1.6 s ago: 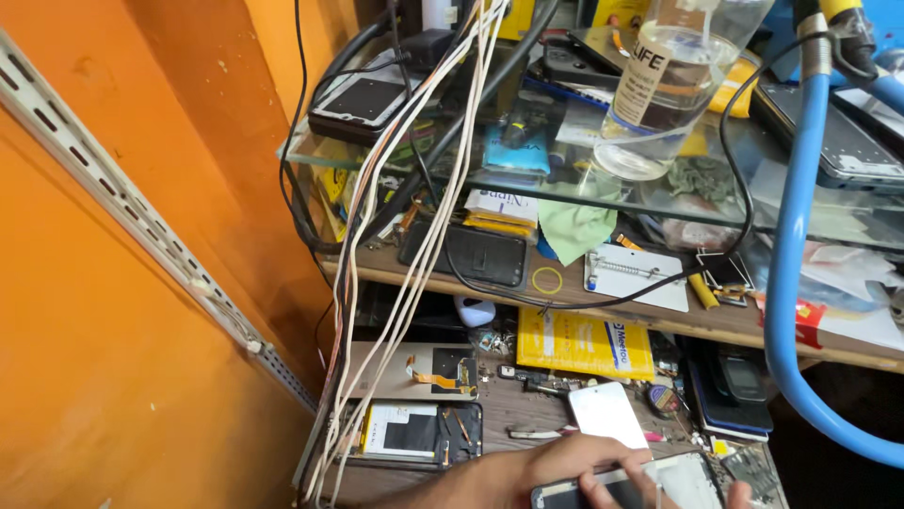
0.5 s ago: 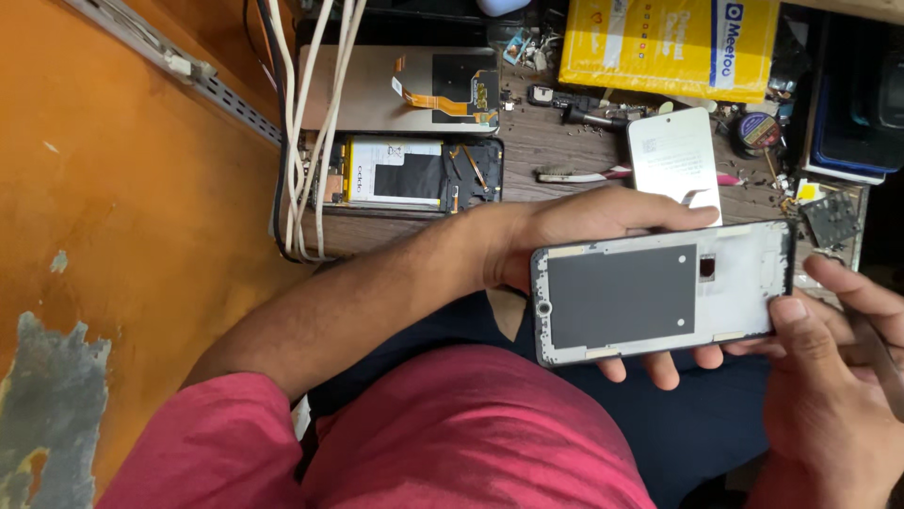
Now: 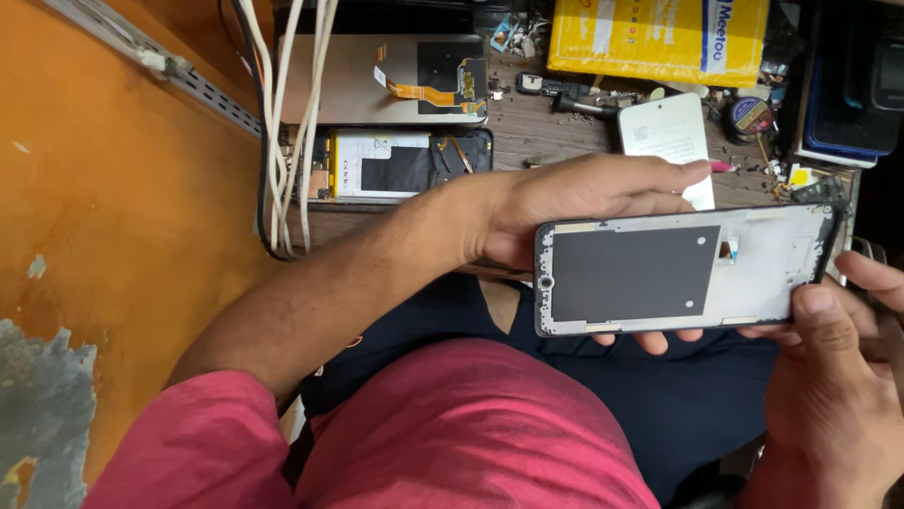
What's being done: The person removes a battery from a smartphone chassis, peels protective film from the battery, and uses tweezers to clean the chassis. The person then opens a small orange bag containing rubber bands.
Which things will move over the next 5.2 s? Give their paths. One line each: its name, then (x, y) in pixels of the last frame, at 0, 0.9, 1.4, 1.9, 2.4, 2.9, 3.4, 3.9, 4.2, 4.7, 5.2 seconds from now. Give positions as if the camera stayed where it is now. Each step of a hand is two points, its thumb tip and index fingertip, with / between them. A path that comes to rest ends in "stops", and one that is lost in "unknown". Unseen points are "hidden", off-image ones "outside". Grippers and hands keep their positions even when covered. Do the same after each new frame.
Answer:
smartphone chassis with black pad: (685, 270) (499, 230) (517, 215) (502, 210) (478, 202) stops
metal tweezers: (882, 329) (898, 298) (876, 288) (728, 234) (712, 237) stops
orange plastic bag with clear windows: hidden hidden hidden hidden hidden hidden hidden (775, 419) (785, 410) (830, 431) (896, 461)
wooden drawer with metal handle: hidden hidden hidden outside outside (777, 485) (758, 484) (745, 480) stops
left hand: (696, 162)/(720, 251) (471, 211)/(486, 186) (490, 186)/(502, 171) (469, 187)/(486, 165) (479, 195)/(491, 150) (448, 235)/(461, 204) (479, 307)/(506, 286) (449, 233)/(481, 231) (464, 279)/(485, 265) (527, 311)/(547, 295) (584, 356)/(611, 341)
right hand: (814, 298)/(848, 274) (814, 332)/(806, 289) (833, 319)/(877, 293) (735, 256)/(748, 232) (826, 370)/(840, 361) (710, 490)/(744, 468) outside/(700, 485) (796, 432)/(754, 441) (805, 445)/(767, 447) (808, 414)/(783, 426) outside

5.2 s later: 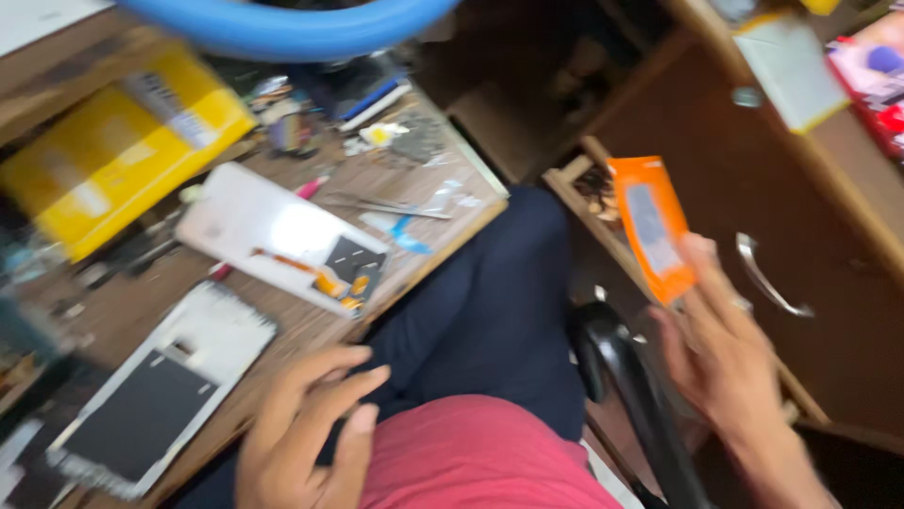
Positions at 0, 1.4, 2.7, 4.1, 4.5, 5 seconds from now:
white-backed phone display with orange flex cable: (282, 239) (269, 210) (119, 134) stops
orange plastic bag with clear windows: (653, 226) outside outside (280, 346) (295, 340) (333, 393)
bunch of colourful rubber bands: hidden outside outside (295, 303) (324, 316) (369, 361)
small razor blade: (379, 222) (379, 222) (379, 222) hidden hidden (464, 252)
left hand: (361, 410)/(373, 375) outside/(62, 482) outside/(160, 471) (243, 278)/(254, 242) (291, 255)/(298, 228) (331, 327)/(336, 310)
right hand: (669, 322)/(679, 283) (288, 278)/(273, 182) (278, 160)/(236, 130) (345, 211)/(330, 195) (412, 268)/(406, 254) (464, 275)/(456, 238)

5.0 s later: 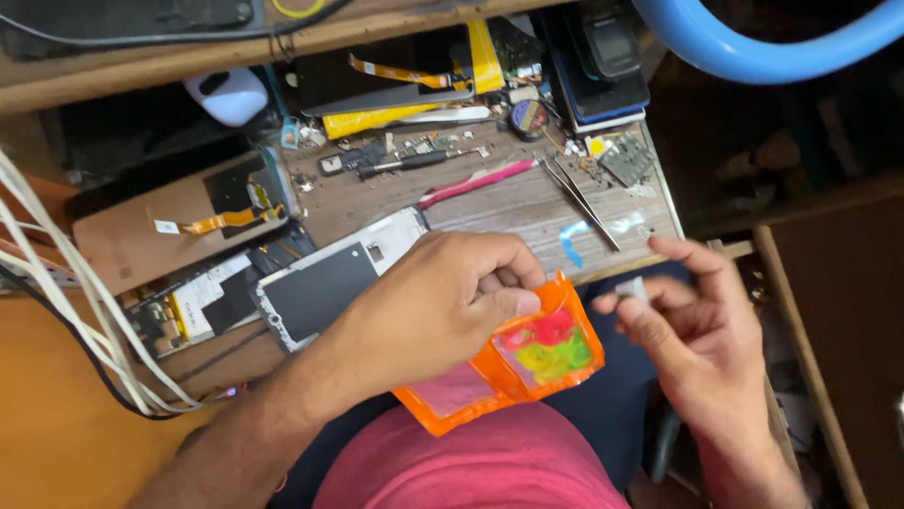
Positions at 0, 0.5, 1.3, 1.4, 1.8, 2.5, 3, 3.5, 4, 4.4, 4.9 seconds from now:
orange plastic bag with clear windows: (501, 361) (524, 360) (502, 276) (492, 264) (472, 262) (467, 256) (465, 253) (470, 253) (475, 255) (469, 252) (492, 217)
bunch of colourful rubber bands: (545, 348) (584, 342) (565, 293) (551, 280) (530, 290) (530, 286) (528, 283) (528, 276) (531, 280) (538, 295) (561, 282)
small razor blade: (631, 291) (637, 293) (615, 260) (613, 256) (603, 242) (516, 234) (514, 233) (588, 238) (664, 243) hidden hidden
left hand: (529, 304)/(529, 291) (556, 326)/(551, 305) (563, 365)/(568, 275) (541, 365)/(553, 277) (508, 319)/(523, 262) (511, 304)/(514, 253) (513, 300)/(513, 249) (511, 302)/(513, 244) (514, 305)/(522, 249) (508, 326)/(529, 274) (506, 330)/(552, 274)
right hand: (627, 312)/(635, 276) (593, 294)/(590, 285) (595, 280)/(590, 273) (583, 277)/(578, 271) (610, 251)/(611, 218) (539, 246)/(526, 228) (542, 248)/(523, 229) (587, 263)/(567, 249) (670, 249)/(684, 233) (557, 217)/(554, 195) (593, 265)/(581, 256)

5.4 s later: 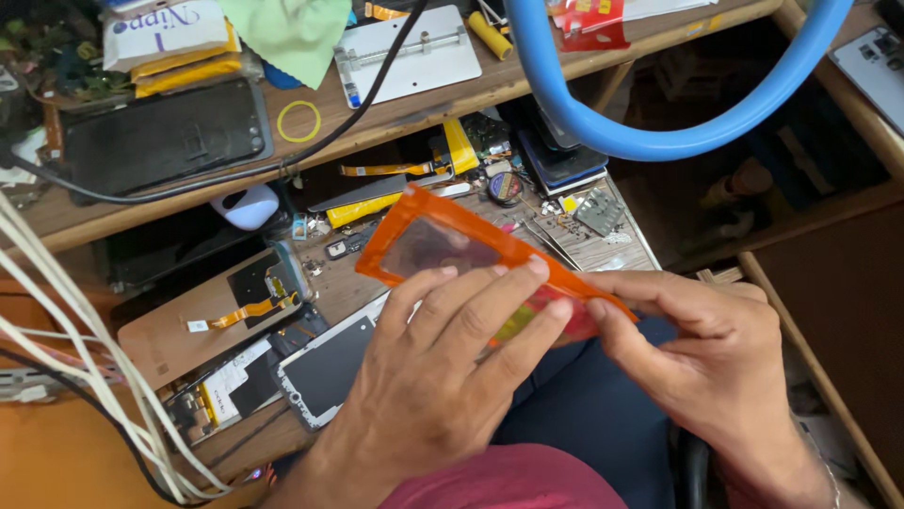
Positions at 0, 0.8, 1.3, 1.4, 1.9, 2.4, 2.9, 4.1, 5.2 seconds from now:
orange plastic bag with clear windows: (487, 266) (470, 251) (471, 274) (469, 275) (469, 266) (524, 218) (421, 228) (340, 363) (493, 456)
bunch of colourful rubber bands: (544, 314) hidden hidden hidden hidden hidden (451, 279) (325, 79) (300, 102)
left hand: (518, 365)/(559, 308) (541, 340)/(548, 302) (539, 343)/(546, 309) (548, 346)/(550, 313) (567, 312)/(571, 284) (556, 305)/(540, 275) (376, 281)/(417, 282) (302, 416)/(329, 378) (437, 443)/(463, 416)
right hand: (597, 310)/(591, 278) (575, 334)/(557, 276) (574, 308)/(564, 266) (577, 302)/(574, 271) (591, 326)/(583, 294) (588, 299)/(570, 294) (503, 257)/(489, 261) (348, 66)/(358, 93) (536, 434)/(505, 371)

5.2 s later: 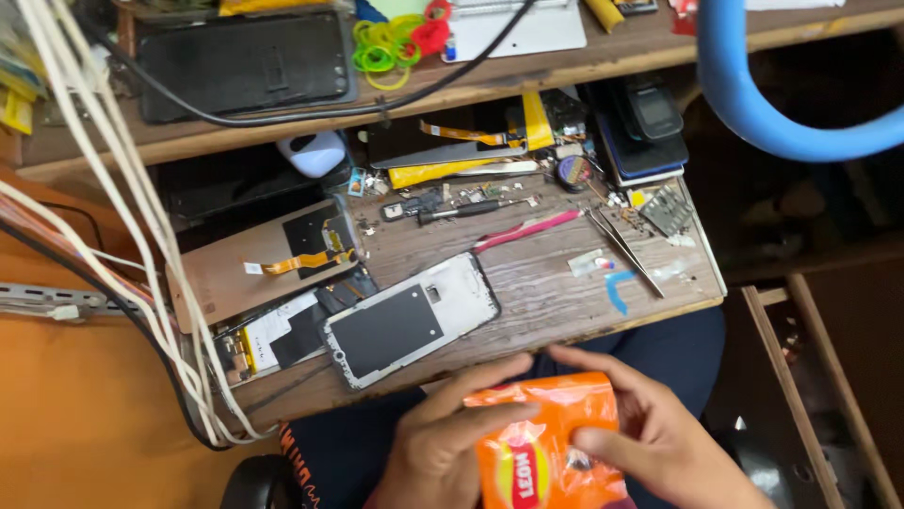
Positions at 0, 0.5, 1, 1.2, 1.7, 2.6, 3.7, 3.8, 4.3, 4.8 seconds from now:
smartphone chassis with black pad: (411, 320) (411, 320) (411, 320) (411, 320) (411, 320) (411, 320) (411, 320) (411, 320) (460, 309) (569, 273)
orange plastic bag with clear windows: (551, 445) (862, 370) (794, 346) (800, 359) (809, 358) (804, 356) hidden hidden hidden hidden
wooden drawer with metal handle: (784, 389) (784, 389) (784, 389) (784, 389) (784, 389) (819, 408) hidden hidden hidden (834, 387)
left hand: (495, 425)/(528, 401) (534, 425)/(558, 400) (511, 437)/(534, 410) (506, 432)/(523, 405) (499, 426)/(512, 399) (535, 402)/(559, 381) (440, 360)/(418, 285) (435, 365)/(409, 279) (464, 354)/(438, 250) (510, 312)/(474, 186)
right hand: (596, 429)/(559, 362) (885, 397)/(892, 385) (790, 377)/(825, 368) (782, 381)/(820, 387) (818, 374)/(830, 368) (767, 390)/(823, 340) (613, 381)/(617, 354) (602, 383)/(605, 357) (578, 343)/(595, 293) (589, 272)/(587, 239)

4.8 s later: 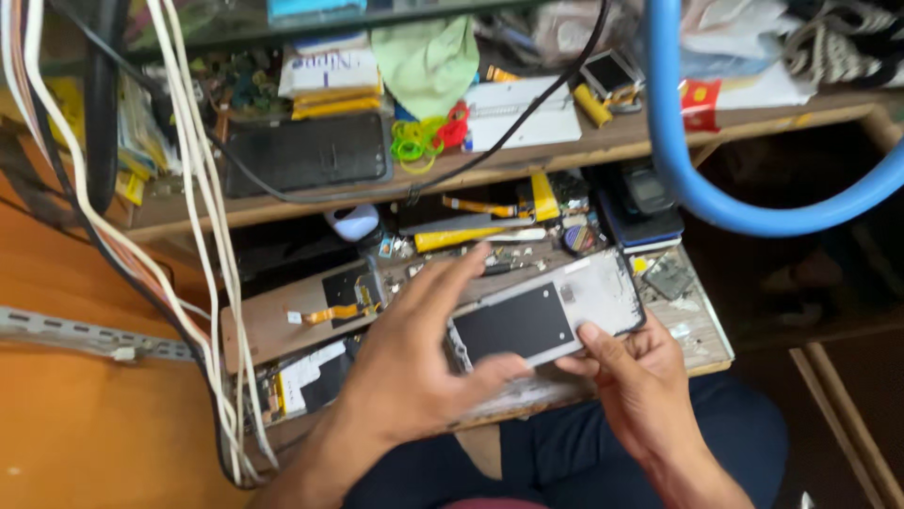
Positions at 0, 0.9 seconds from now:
smartphone chassis with black pad: (545, 317) (515, 355)
left hand: (506, 356)/(478, 247) (490, 403)/(466, 318)
right hand: (589, 328)/(587, 298) (575, 393)/(598, 315)

